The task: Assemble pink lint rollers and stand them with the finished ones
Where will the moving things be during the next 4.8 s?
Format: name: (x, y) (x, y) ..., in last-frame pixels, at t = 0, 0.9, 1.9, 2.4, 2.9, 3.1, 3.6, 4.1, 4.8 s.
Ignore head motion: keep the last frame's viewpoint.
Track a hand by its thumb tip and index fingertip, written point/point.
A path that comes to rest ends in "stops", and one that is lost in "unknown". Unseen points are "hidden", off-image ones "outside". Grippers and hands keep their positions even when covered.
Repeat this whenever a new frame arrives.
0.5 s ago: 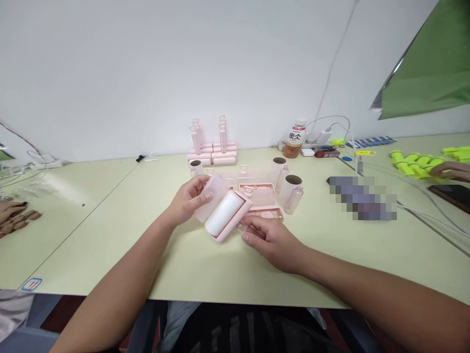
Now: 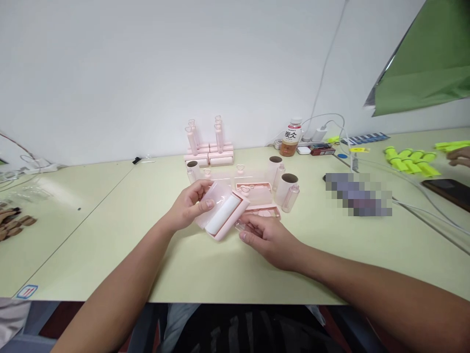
pink lint roller with clear handle: (234, 219) (233, 219) (232, 220) (226, 176) (262, 132) (260, 137) (255, 139) stops
translucent pink roller cover: (214, 202) (218, 206) (218, 209) (202, 188) hidden hidden hidden hidden hidden
left hand: (215, 202)/(218, 187) (221, 204)/(224, 192) (227, 219)/(230, 191) (187, 171)/(223, 180) (221, 192)/(228, 193) (224, 195)/(228, 196) (223, 197)/(226, 198) (228, 201)/(229, 201) (227, 201)/(227, 202)
right hand: (241, 235)/(241, 236) (241, 235)/(247, 240) (244, 221)/(232, 221) (265, 155)/(261, 152) (264, 106)/(266, 109) (262, 114)/(263, 116) (256, 122)/(260, 118) (270, 139)/(272, 142) (306, 184)/(294, 185)

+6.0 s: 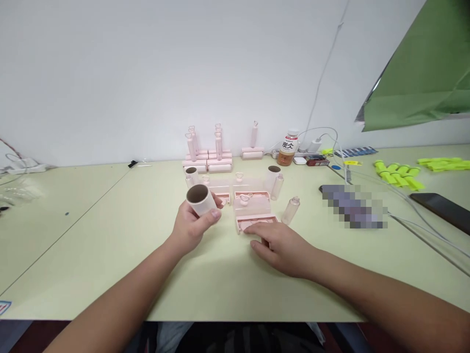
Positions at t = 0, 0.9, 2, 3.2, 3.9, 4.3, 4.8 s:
white adhesive paper roll: (203, 203) (223, 218) (234, 237) (218, 218) (222, 229) (219, 221) (217, 218)
round pink end cap: (246, 227) (253, 248) (248, 233) (220, 199) hidden hidden hidden
round pink end cap: (263, 226) (263, 226) hidden (258, 228) (247, 244) (253, 247) (255, 244)
left hand: (222, 211)/(217, 203) (236, 231)/(230, 224) (247, 255)/(250, 235) (227, 217)/(220, 196) (215, 204)/(201, 214) (209, 198)/(199, 207) (207, 197)/(203, 203)
right hand: (254, 244)/(240, 235) (258, 254)/(256, 255) (250, 243)/(253, 240) (263, 242)/(260, 242) (249, 257)/(250, 248) (259, 254)/(254, 250) (256, 247)/(253, 250)

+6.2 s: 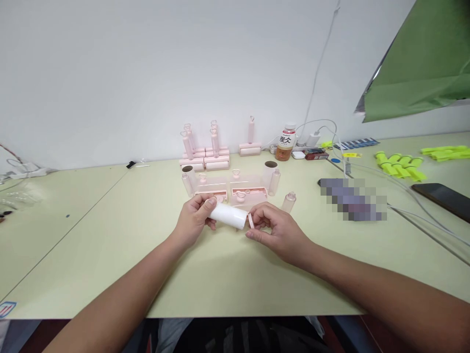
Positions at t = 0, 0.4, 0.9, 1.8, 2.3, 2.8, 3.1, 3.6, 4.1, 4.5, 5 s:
white adhesive paper roll: (228, 215) (233, 216) (232, 221) (231, 224) (227, 241) (214, 218) (215, 217) (217, 214) (225, 225) (228, 231) (228, 235)
round pink end cap: (250, 221) (254, 217) (255, 217) (254, 222) (246, 230) hidden hidden hidden hidden hidden hidden
pink roller housing frame: (253, 218) (253, 218) (253, 218) (253, 218) (253, 218) (253, 218) (250, 216) (240, 247) (239, 256) stops
left hand: (219, 198)/(216, 203) (223, 205)/(218, 208) (235, 230)/(236, 220) (230, 228)/(236, 212) (223, 265)/(245, 218) (213, 233)/(224, 195) (215, 233)/(224, 195) (221, 221)/(222, 192) (235, 229)/(231, 202) (235, 236)/(235, 209) (234, 242)/(238, 212)
right hand: (247, 231)/(257, 228) (248, 228)/(259, 226) (250, 226)/(260, 224) (253, 229)/(256, 223) (250, 233)/(248, 229) (268, 237)/(270, 233) (267, 235)/(269, 226) (263, 239)/(261, 242) (250, 236)/(253, 242) (244, 229)/(252, 237) (244, 227)/(250, 237)

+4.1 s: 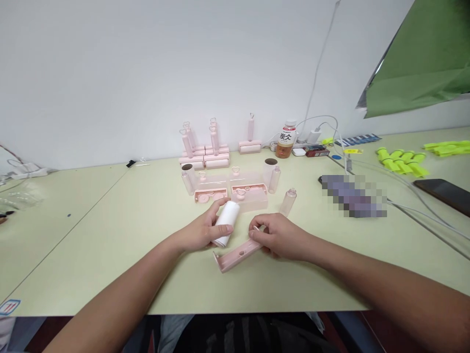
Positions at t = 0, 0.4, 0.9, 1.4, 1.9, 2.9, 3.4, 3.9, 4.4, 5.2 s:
white adhesive paper roll: (225, 223) (229, 228) (229, 233) (232, 233) (236, 235) (233, 241) (234, 239) (233, 229) stops
round pink end cap: hidden hidden hidden (249, 225) (249, 235) (248, 243) (248, 241) (248, 228) (248, 226) (247, 222)
pink roller housing frame: (239, 253) (238, 251) (240, 253) (243, 247) (255, 239) (257, 238) (258, 237) (257, 224) (255, 223) (253, 221)
left hand: (236, 227)/(231, 200) (236, 233)/(236, 207) (234, 240)/(239, 209) (226, 251)/(247, 217) (247, 244)/(250, 228) (252, 262)/(233, 239) (252, 261)/(233, 237) (249, 247)/(235, 223) (248, 246)/(235, 221) (249, 241)/(233, 221)
right hand: (251, 234)/(254, 239) (245, 226)/(253, 235) (244, 225)/(251, 234) (252, 218)/(248, 234) (247, 236)/(253, 241) (245, 249)/(260, 242) (243, 246)/(258, 244) (249, 234)/(250, 222) (248, 233)/(248, 223) (247, 230)/(243, 217)

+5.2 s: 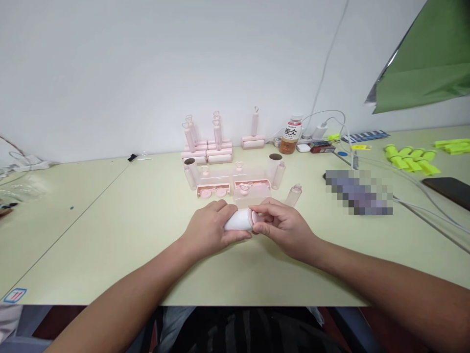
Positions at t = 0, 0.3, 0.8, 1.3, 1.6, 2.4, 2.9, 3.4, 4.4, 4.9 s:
white adhesive paper roll: (236, 221) (235, 215) (208, 200) (218, 209) (221, 213) (222, 217) stops
pink roller housing frame: (256, 217) (252, 214) (219, 200) (228, 215) (233, 218) (234, 222) stops
clear pink tube handle: (293, 197) (293, 197) (291, 200) (260, 228) (259, 228) (258, 228) (263, 226) stops
left hand: (252, 237)/(235, 216) (245, 223)/(232, 215) (210, 185)/(216, 194) (231, 209)/(230, 211) (236, 213)/(233, 213) (237, 217)/(233, 213) (236, 215)/(232, 213) (239, 216)/(234, 213) (241, 217)/(238, 213) (243, 222)/(238, 210)
right hand: (251, 225)/(246, 212) (256, 221)/(248, 207) (291, 201)/(292, 195) (269, 239)/(265, 240) (260, 241)/(249, 229) (258, 238)/(245, 224) (271, 235)/(257, 224) (265, 233)/(254, 224) (267, 230)/(256, 210) (263, 237)/(249, 212)

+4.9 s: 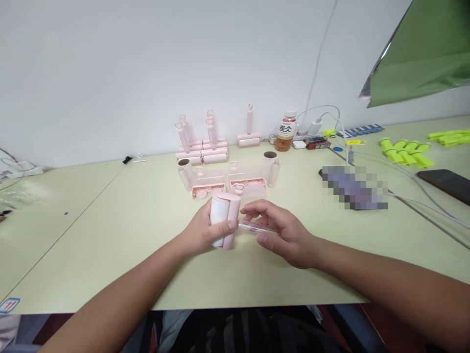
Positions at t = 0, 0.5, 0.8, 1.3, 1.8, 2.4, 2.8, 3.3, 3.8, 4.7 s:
white adhesive paper roll: (219, 218) (198, 202) (195, 199) (196, 199) (196, 199) (208, 210) (210, 211) (212, 212) (218, 210) (230, 188)
pink roller housing frame: (232, 221) (210, 201) (207, 198) (208, 198) (208, 198) (220, 210) (222, 211) (224, 211) (230, 208) (245, 188)
clear pink tube handle: (258, 229) (237, 197) (235, 191) (234, 192) (238, 192) (249, 213) (251, 213) (252, 213) (256, 207) (272, 190)
pink cap with hanging loop: (239, 188) (239, 188) (245, 188) (257, 187) (271, 185) (277, 215) (285, 216) (284, 215) (291, 207) (318, 195)
left hand: (238, 223)/(234, 210) (214, 199)/(213, 197) (210, 194)/(211, 194) (211, 195)/(211, 196) (211, 195)/(211, 195) (225, 207)/(224, 207) (227, 207)/(224, 207) (228, 207)/(226, 208) (213, 194)/(228, 198) (226, 205)/(223, 195)
right hand: (257, 238)/(243, 212) (266, 190)/(254, 189) (247, 208)/(237, 198) (244, 208)/(237, 196) (270, 184)/(274, 177) (267, 213)/(258, 205) (275, 191)/(263, 206) (274, 191)/(272, 209) (284, 186)/(283, 205) (321, 173)/(309, 189)

